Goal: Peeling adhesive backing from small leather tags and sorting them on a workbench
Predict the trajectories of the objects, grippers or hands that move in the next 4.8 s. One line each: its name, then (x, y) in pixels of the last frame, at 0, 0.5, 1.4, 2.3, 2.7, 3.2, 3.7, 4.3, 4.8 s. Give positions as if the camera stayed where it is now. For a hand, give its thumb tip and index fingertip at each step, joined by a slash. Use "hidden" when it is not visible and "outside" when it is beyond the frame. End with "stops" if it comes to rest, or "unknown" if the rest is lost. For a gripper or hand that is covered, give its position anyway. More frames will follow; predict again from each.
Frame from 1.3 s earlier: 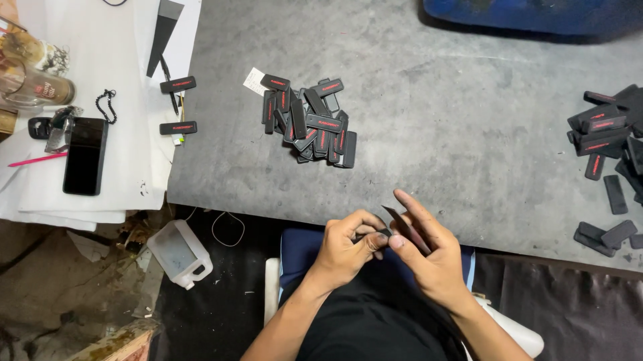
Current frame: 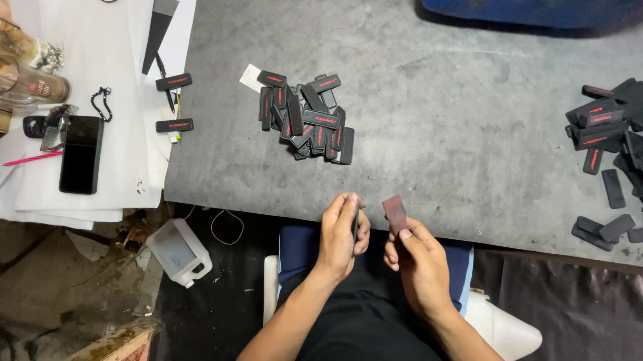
black tag with red lettering: (356, 227) (364, 219) (373, 237) (370, 231) (366, 222) (366, 224) (367, 224) (365, 223) (360, 235)
folded reddish-brown sandpaper strip: (396, 216) (393, 228) (413, 227) (395, 225) (388, 225) (400, 227) (398, 230) (392, 226) (409, 212)
left hand: (355, 196)/(363, 210) (384, 210)/(380, 223) (377, 205)/(378, 215) (400, 233)/(395, 214) (385, 218)/(390, 219) (386, 215)/(394, 217) (385, 215)/(391, 223) (387, 212)/(383, 226) (359, 213)/(371, 214)
right hand: (400, 230)/(388, 224) (404, 239)/(395, 237) (408, 232)/(411, 225) (404, 231)/(411, 236) (396, 244)/(400, 232) (419, 230)/(421, 213) (408, 235)/(416, 216) (405, 248)/(396, 228) (423, 215)/(398, 202)

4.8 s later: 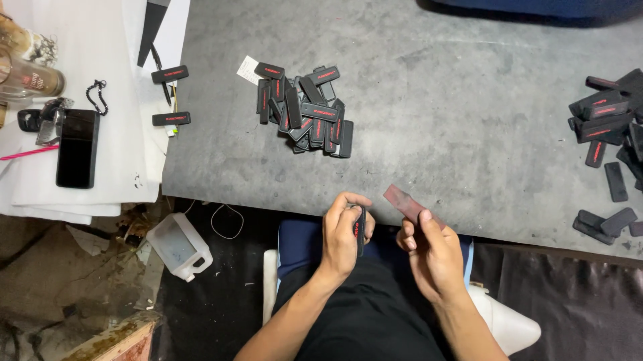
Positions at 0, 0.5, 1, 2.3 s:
black tag with red lettering: (359, 230) (359, 222) (370, 224) (371, 217)
folded reddish-brown sandpaper strip: (408, 207) (387, 206) (381, 210) (380, 209)
right hand: (422, 210)/(397, 196) (403, 234)/(381, 210) (381, 248)/(377, 206) (383, 236)/(374, 204)

